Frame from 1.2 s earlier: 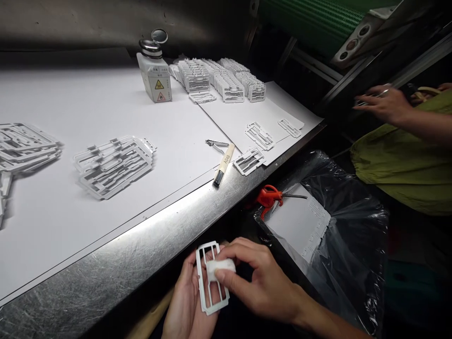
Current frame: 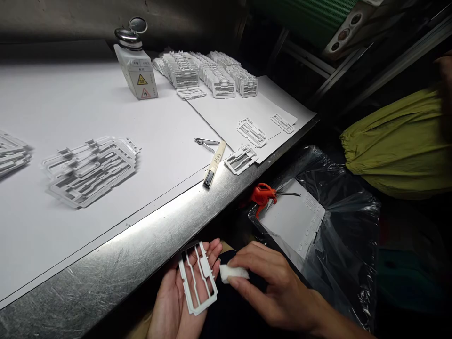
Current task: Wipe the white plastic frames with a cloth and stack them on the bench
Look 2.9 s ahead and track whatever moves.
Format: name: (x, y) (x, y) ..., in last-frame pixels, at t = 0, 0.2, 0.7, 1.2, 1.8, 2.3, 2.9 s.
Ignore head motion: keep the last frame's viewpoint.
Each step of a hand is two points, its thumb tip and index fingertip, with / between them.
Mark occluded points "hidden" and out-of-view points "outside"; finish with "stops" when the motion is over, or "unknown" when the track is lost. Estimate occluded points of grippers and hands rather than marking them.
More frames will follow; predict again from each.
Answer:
small white cloth: (233, 273) (227, 299) (230, 241) (236, 255) (225, 249) (226, 244) (238, 229)
white plastic frame: (198, 279) (201, 278) (210, 280) (208, 281) (212, 282) (214, 284) (215, 287)
left hand: (187, 258)/(204, 243) (189, 256)/(207, 245) (202, 255)/(217, 247) (197, 254)/(211, 244) (203, 253)/(216, 250) (210, 253)/(221, 253) (207, 254)/(226, 258)
right hand: (237, 281)/(228, 275) (231, 302)/(223, 294) (231, 248)/(225, 238) (237, 260)/(230, 256) (230, 256)/(221, 249) (233, 252)/(224, 247) (241, 235)/(235, 228)

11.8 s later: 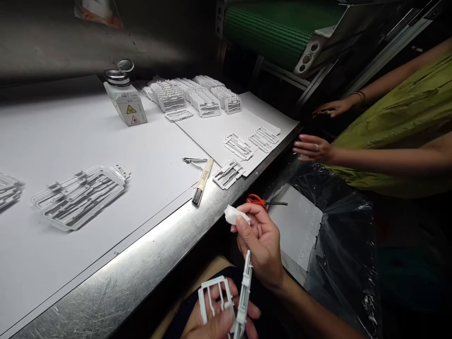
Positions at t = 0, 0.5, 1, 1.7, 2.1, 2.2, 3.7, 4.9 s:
small white cloth: (236, 216) (229, 224) (213, 242) (225, 252) (234, 240) (232, 245) (223, 252) (243, 283)
white plastic frame: hidden hidden (211, 306) (212, 310) (212, 305) (213, 303) (211, 304) (198, 305)
white plastic frame: (244, 294) (234, 285) (233, 305) (214, 306) (213, 302) (214, 300) (213, 301) (203, 300)
right hand: (240, 218)/(237, 213) (232, 225)/(231, 222) (214, 241)/(212, 238) (228, 257)/(224, 247) (236, 245)/(233, 237) (234, 248)/(230, 240) (228, 257)/(222, 250) (249, 285)/(238, 277)

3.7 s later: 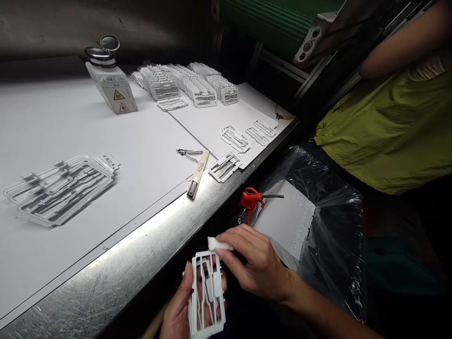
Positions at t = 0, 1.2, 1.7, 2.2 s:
small white cloth: (219, 245) (239, 275) (85, 171) (75, 177)
white plastic frame: (206, 297) (194, 297) (101, 271) outside
white plastic frame: (209, 293) (198, 293) (107, 268) outside
left hand: (200, 266)/(213, 266) (185, 266)/(199, 250) unknown
right hand: (224, 250)/(217, 243) (245, 276)/(235, 270) (91, 172)/(100, 176) (73, 172)/(96, 179)

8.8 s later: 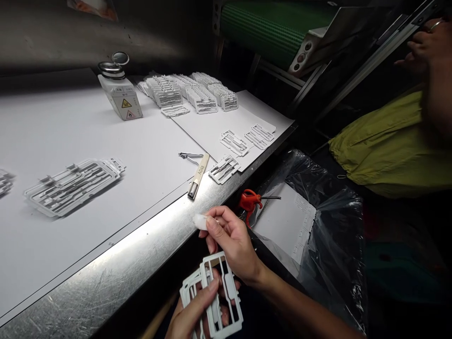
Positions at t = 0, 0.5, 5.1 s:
small white cloth: (202, 221) (196, 228) hidden
bunch of white plastic frames: (213, 299) (204, 308) hidden
left hand: (218, 274)/(219, 273) (202, 270)/(218, 269) unknown
right hand: (210, 219)/(205, 221) (197, 232)/(196, 226) (342, 125)/(322, 131)

